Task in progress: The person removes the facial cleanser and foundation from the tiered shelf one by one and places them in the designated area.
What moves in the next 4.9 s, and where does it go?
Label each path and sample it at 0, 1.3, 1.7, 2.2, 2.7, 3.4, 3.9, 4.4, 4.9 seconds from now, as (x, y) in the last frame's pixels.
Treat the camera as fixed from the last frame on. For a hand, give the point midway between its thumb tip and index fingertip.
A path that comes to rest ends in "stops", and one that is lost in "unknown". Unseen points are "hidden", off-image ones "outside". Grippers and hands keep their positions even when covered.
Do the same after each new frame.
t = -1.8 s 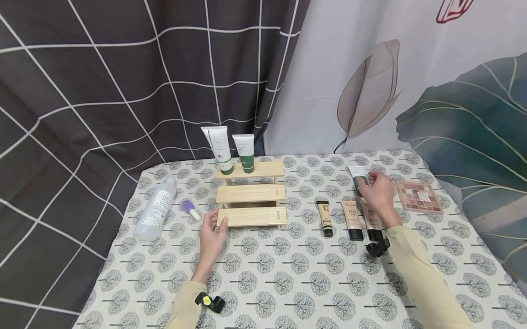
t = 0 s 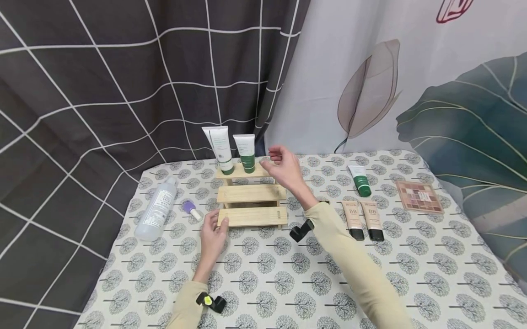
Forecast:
green and white cleanser tube: (246, 154) (246, 152) (256, 145) (265, 140) (277, 141) (295, 144) (309, 149) (319, 154) (335, 160)
right hand: (268, 156) (252, 163) (259, 160) (271, 157) (282, 158) (300, 161) (314, 164) (325, 169) (340, 175)

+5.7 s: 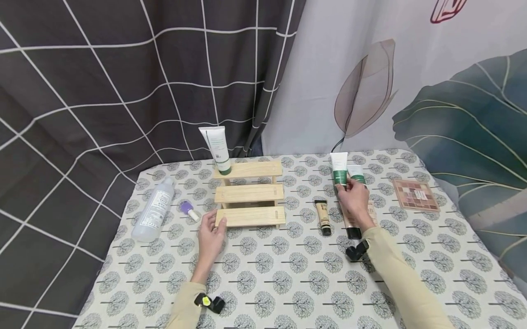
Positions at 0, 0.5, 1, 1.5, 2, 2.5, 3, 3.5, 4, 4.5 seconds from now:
right hand: (348, 183) (346, 186) (347, 185) (348, 187) (346, 178) (326, 165) (295, 156) (271, 156) (245, 161) (228, 166)

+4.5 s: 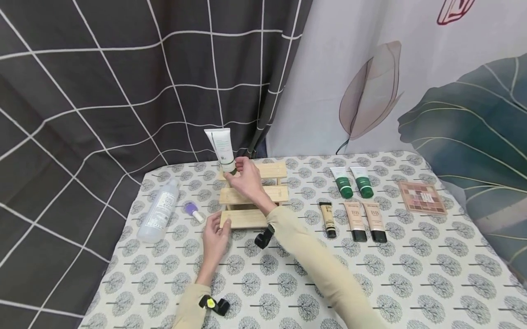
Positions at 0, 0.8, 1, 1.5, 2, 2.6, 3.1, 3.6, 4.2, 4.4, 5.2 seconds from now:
white cleanser tube with green cap: (223, 151) (223, 151) (224, 151) (228, 152) (239, 146) (265, 141) (282, 141) (305, 143) (316, 151) (319, 154) (319, 164)
right hand: (233, 167) (229, 167) (230, 167) (239, 169) (250, 167) (270, 163) (285, 162) (302, 165) (314, 172) (317, 176) (323, 186)

